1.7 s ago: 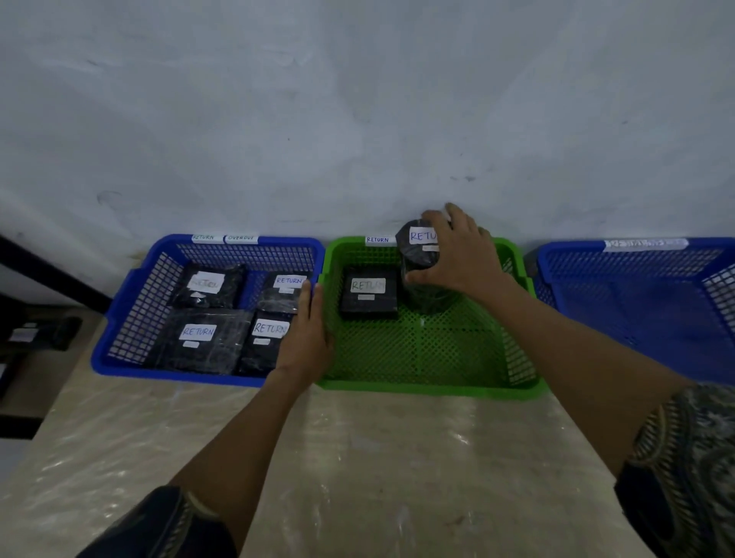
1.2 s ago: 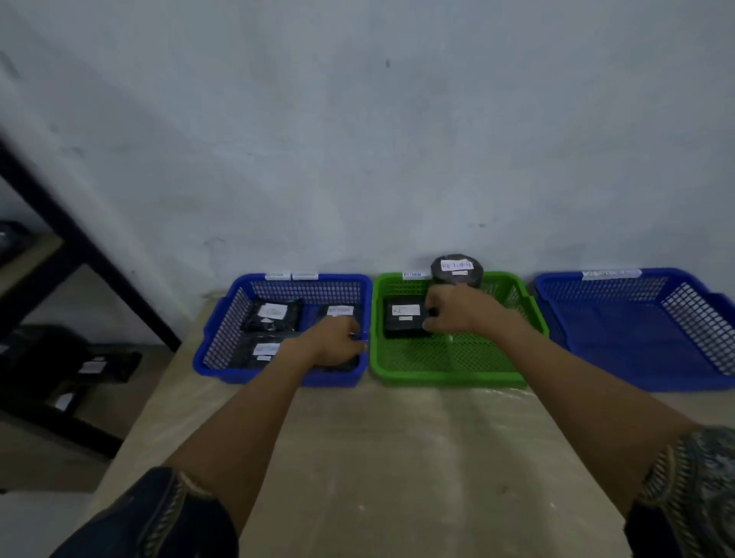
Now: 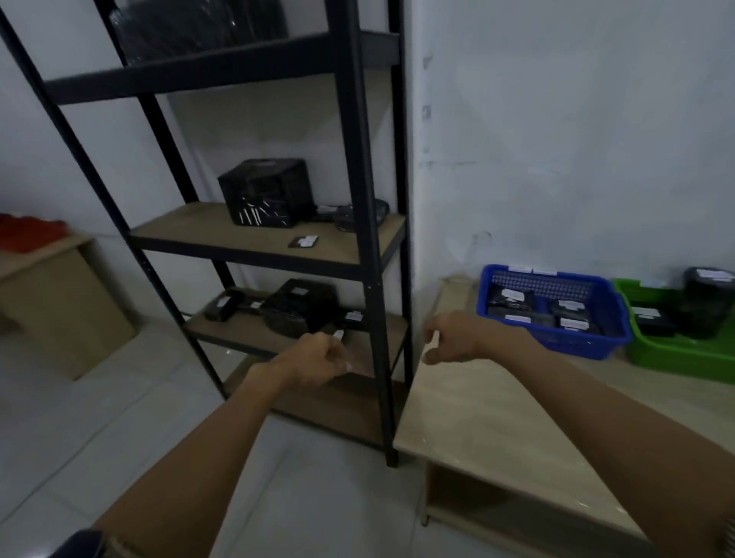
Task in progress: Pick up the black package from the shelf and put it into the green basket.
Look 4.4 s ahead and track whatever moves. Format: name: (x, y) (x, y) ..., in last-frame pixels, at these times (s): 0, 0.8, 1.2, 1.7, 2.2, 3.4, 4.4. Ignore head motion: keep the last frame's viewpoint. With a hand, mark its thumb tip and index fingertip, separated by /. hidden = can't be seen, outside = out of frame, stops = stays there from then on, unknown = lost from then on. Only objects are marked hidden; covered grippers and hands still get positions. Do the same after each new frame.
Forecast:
thick square black package: (363, 214) (363, 214) (363, 214) (364, 214) (362, 214) (318, 202) (303, 285)
left hand: (349, 365)/(344, 365) (293, 261)/(295, 262) (316, 228)/(319, 228) (362, 210)/(353, 206) (362, 214)/(359, 209) (314, 205)/(310, 188) (301, 285)/(299, 258)
right hand: (424, 356)/(426, 341) (305, 273)/(312, 266) (319, 235)/(339, 227) (330, 241)/(352, 239) (334, 247)/(353, 249) (326, 250)/(340, 244) (348, 373)/(366, 364)

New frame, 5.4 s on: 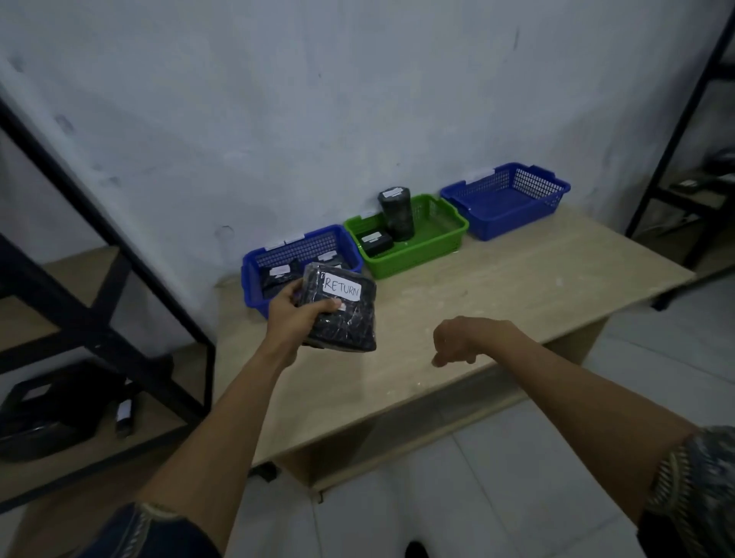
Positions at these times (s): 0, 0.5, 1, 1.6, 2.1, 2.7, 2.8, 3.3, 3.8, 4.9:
thick square black package: (339, 306) (377, 240) (393, 226) (393, 238) (393, 248) stops
left hand: (342, 304)/(314, 279) (375, 233)/(348, 237) (392, 217)/(368, 227) (389, 229)/(373, 240) (388, 244)/(382, 250) (390, 231)/(373, 235) (390, 230)/(374, 232) (397, 232)/(385, 243) (407, 240)/(379, 239) (412, 233)/(372, 241)
right hand: (432, 362)/(450, 358) (432, 278)/(434, 269) (436, 254)/(431, 239) (429, 257)/(424, 242) (430, 260)/(425, 247) (429, 260)/(424, 246) (428, 260)/(423, 245) (429, 264)/(426, 248) (429, 265)/(430, 254) (438, 269)/(433, 258)

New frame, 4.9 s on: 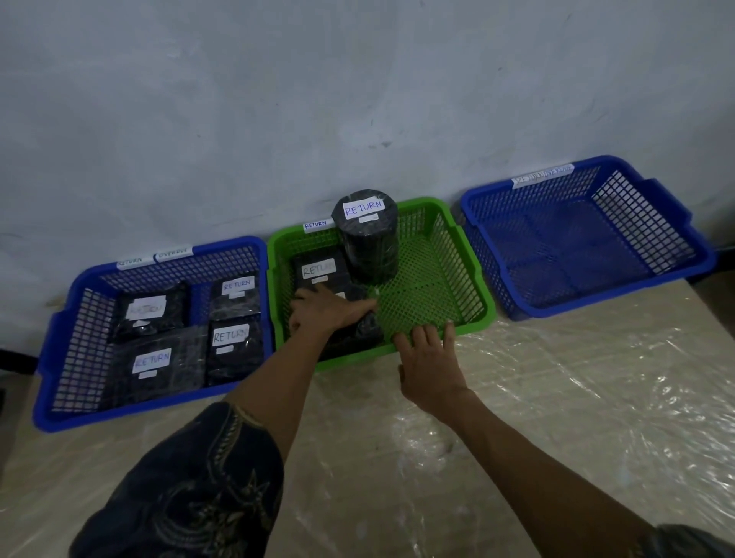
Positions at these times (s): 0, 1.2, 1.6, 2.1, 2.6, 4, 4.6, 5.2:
left hand: (383, 300)/(314, 282) (362, 313)/(328, 281) (327, 345)/(316, 328) outside unknown
right hand: (413, 383)/(411, 353) (398, 370)/(396, 325) (397, 387)/(394, 340) outside unknown

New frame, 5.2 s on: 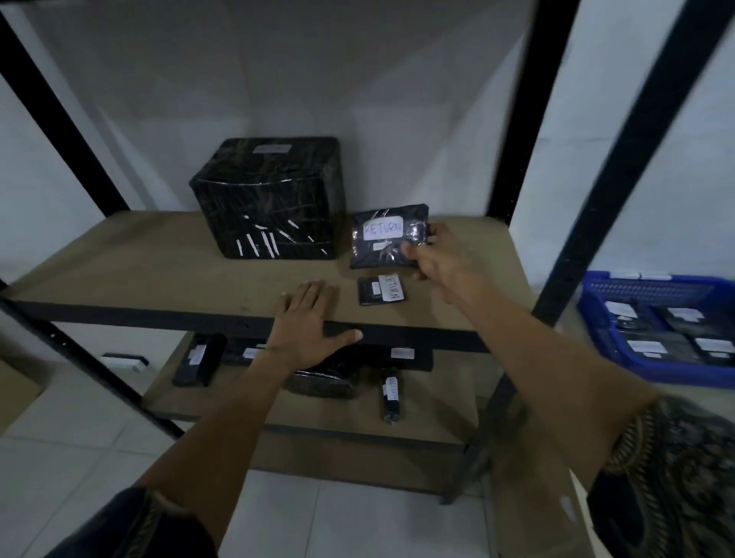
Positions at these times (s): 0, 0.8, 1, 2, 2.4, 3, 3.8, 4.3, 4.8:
flat rectangular black package: (388, 237) (611, 536) outside outside outside outside outside outside outside
left hand: (360, 332)/(331, 284) outside/(478, 553) outside outside outside outside outside stops
right hand: (400, 246)/(414, 235) outside/(719, 556) outside outside outside outside outside outside outside

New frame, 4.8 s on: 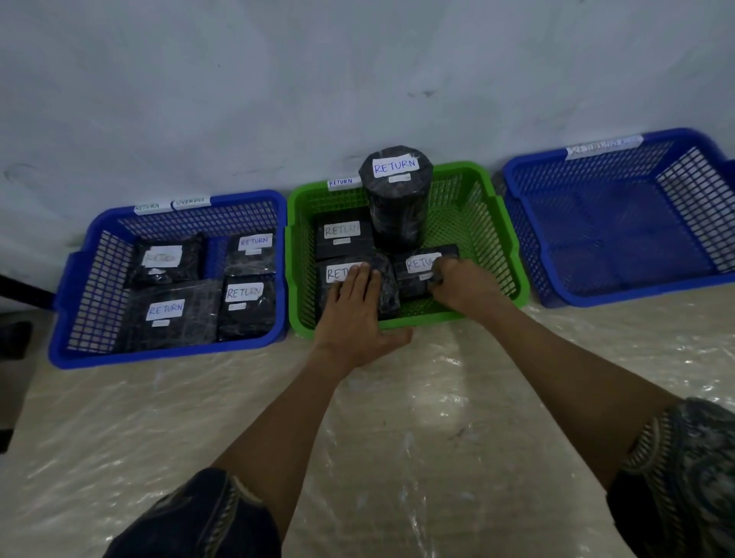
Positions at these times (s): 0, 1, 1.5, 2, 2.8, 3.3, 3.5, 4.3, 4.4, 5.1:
left hand: (412, 327)/(374, 268) outside outside outside outside outside outside outside outside outside
right hand: (437, 283)/(439, 267) outside outside outside outside outside outside outside outside outside

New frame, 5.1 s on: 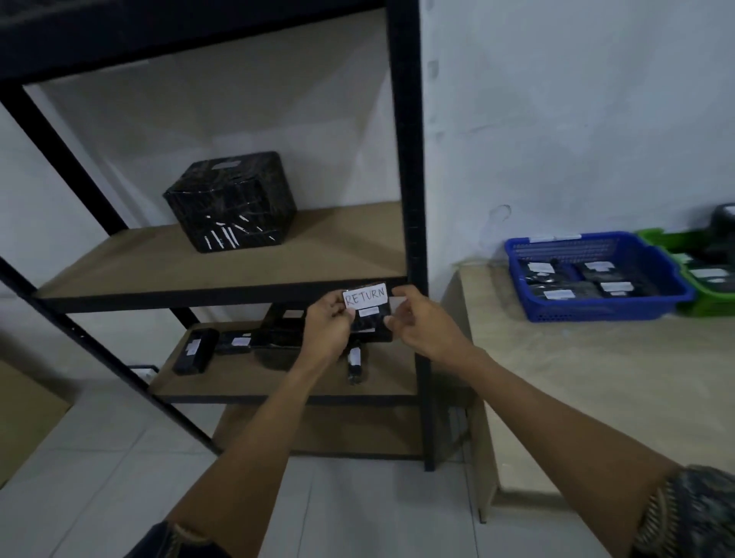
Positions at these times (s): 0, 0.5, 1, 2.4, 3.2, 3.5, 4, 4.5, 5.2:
small thin black packet: (367, 307) (661, 377) outside outside outside outside outside outside outside
left hand: (351, 309)/(358, 293) (617, 390)/(597, 349) outside outside outside outside outside outside outside
right hand: (383, 318)/(390, 291) (669, 392)/(674, 389) outside outside outside outside outside outside outside

